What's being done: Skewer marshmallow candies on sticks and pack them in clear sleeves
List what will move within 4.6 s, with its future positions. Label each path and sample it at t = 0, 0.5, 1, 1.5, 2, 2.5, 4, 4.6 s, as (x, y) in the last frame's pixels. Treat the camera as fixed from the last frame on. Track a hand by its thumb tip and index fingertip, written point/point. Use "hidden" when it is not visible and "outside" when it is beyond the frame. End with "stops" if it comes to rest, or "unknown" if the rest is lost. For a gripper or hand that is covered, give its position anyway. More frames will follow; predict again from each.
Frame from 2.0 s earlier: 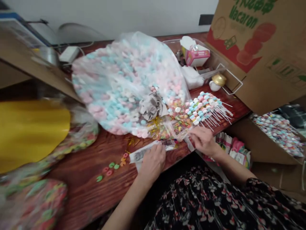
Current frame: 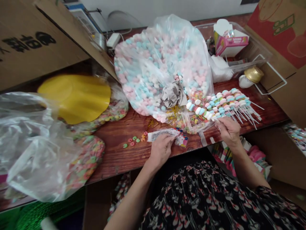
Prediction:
pastel marshmallow skewer: (202, 112) (195, 123) (197, 127) (195, 134) (193, 137) (198, 135) (192, 112) (168, 120)
right hand: (218, 123)/(214, 123) (214, 129)/(210, 128) (216, 133)/(212, 132) (215, 137)/(212, 138) (214, 136)/(210, 137) (220, 138)/(217, 140) (206, 126)/(202, 127) (187, 130)/(183, 131)

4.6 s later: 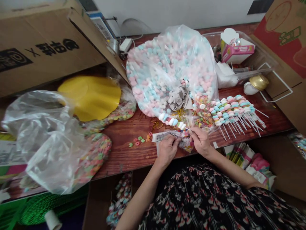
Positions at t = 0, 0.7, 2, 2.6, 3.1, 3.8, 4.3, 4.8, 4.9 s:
pastel marshmallow skewer: (174, 122) (169, 122) (201, 135) (199, 140) (198, 143) (193, 145) (193, 146) (191, 149) (189, 149)
clear printed candy sleeve: (173, 136) (171, 138) (174, 137) (179, 138) (184, 142) (186, 149) (188, 152) (190, 150) (189, 150)
left hand: (180, 139)/(178, 142) (181, 141)/(181, 141) (181, 141)/(180, 144) (176, 144)/(182, 145) (183, 149)/(186, 148) (195, 158)/(192, 151) (197, 166)/(194, 156) (200, 162)/(199, 152) (201, 160)/(201, 150)
right hand: (191, 133)/(188, 134) (185, 134)/(181, 131) (225, 138)/(218, 138) (221, 134)/(215, 136) (219, 139)/(212, 139) (211, 134)/(204, 136) (210, 132)/(206, 134) (200, 148)/(200, 147) (196, 151)/(197, 151)

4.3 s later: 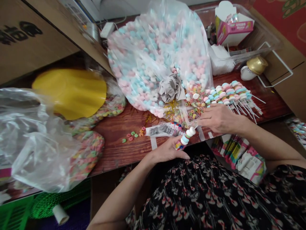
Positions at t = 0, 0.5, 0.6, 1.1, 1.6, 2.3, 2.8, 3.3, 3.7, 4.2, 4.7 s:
pastel marshmallow skewer: (185, 139) (184, 141) (182, 142) (171, 140) (163, 139) (157, 150) (158, 158) (155, 160) (140, 162) (123, 165) (114, 164)
clear printed candy sleeve: (180, 145) (182, 143) (182, 142) (171, 140) (163, 140) (157, 153) (157, 160) (153, 162) (140, 164) (123, 166) (115, 166)
left hand: (189, 158)/(187, 149) (193, 154)/(192, 143) (194, 152)/(194, 142) (176, 137)/(179, 141) (163, 125)/(167, 131) (159, 135)/(161, 139) (169, 142)/(169, 147) (165, 148)/(165, 153) (156, 151)/(157, 154) (117, 153)/(121, 153) (107, 154)/(113, 153)
right hand: (202, 123)/(198, 126) (192, 140)/(193, 139) (188, 143)/(190, 143) (185, 126)/(186, 128) (175, 120)/(172, 113) (162, 127)/(156, 129) (170, 136)/(172, 137) (169, 147)/(163, 146) (158, 144)/(161, 147) (137, 118)/(138, 120) (128, 120)/(124, 120)

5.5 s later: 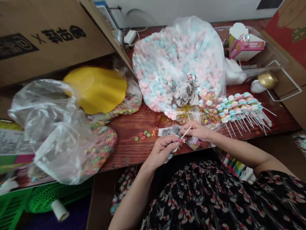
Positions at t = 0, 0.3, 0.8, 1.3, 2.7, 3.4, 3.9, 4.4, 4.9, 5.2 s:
pastel marshmallow skewer: (175, 148) (175, 148) (178, 147) (180, 142) (179, 148) hidden hidden hidden hidden hidden
clear printed candy sleeve: (175, 149) (175, 150) (178, 149) (180, 143) (179, 149) hidden hidden hidden hidden hidden
pastel marshmallow skewer with pink tip: hidden hidden hidden hidden hidden (223, 114) (223, 114) (222, 113) (232, 114) (211, 125)
left hand: (180, 143)/(182, 146) (180, 138)/(181, 140) (182, 136)/(182, 139) (186, 137)/(185, 142) (180, 131)/(181, 121) (136, 188)/(140, 180) (185, 137)/(189, 134) (185, 133)/(187, 131) (185, 136)/(187, 136) (186, 135)/(187, 135)
right hand: (180, 136)/(182, 139) (191, 132)/(192, 135) (186, 133)/(179, 134) (186, 138)/(187, 140) (184, 141)/(188, 145) (180, 162)/(179, 163) (238, 124)/(233, 123) (226, 126)/(227, 129) (239, 129)/(238, 128) (223, 135)/(221, 135)

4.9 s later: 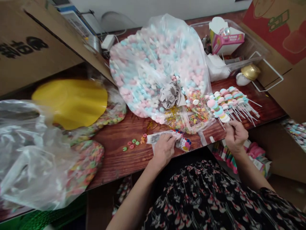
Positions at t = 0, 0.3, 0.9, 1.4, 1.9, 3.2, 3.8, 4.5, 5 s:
pastel marshmallow skewer with pink tip: (219, 111) (199, 125) (197, 125) (194, 129) (196, 136) (186, 135) (183, 144) (179, 141) (175, 142)
clear printed candy sleeve: (171, 139) (171, 140) (175, 142) (173, 142) (171, 139) (177, 137) (178, 148) (178, 142) (174, 144)
left hand: (175, 140)/(178, 139) (176, 139)/(177, 138) (181, 144)/(182, 142) (177, 143)/(178, 145) (176, 141)/(176, 141) (186, 139)/(184, 138) (187, 164)/(191, 140) (183, 156)/(182, 129) (179, 151)/(177, 148)
right hand: (227, 126)/(226, 125) (212, 134)/(210, 135) (209, 136)/(207, 136) (207, 138)/(205, 139) (214, 138)/(210, 139) (202, 136)/(200, 135) (198, 137)/(198, 137) (186, 143)/(187, 140) (183, 138)/(185, 139)

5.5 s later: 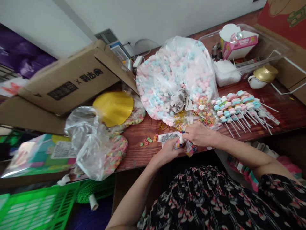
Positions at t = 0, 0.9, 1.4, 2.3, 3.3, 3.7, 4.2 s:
pastel marshmallow skewer with pink tip: (179, 142) (166, 162) (160, 154) (171, 150) (158, 165) (155, 157) (151, 155)
clear printed candy sleeve: (179, 144) (165, 164) (159, 156) (171, 152) (157, 167) (154, 158) (151, 157)
left hand: (186, 150)/(184, 147) (183, 156)/(179, 153) (166, 136)/(170, 139) (171, 139)/(175, 144) (166, 154)/(167, 159) (159, 150)/(160, 153) (151, 146)/(154, 147)
right hand: (187, 139)/(186, 138) (174, 149)/(173, 148) (169, 136)/(154, 129) (172, 136)/(172, 139) (171, 151)/(171, 153) (169, 128)/(171, 129) (167, 124)/(167, 125)

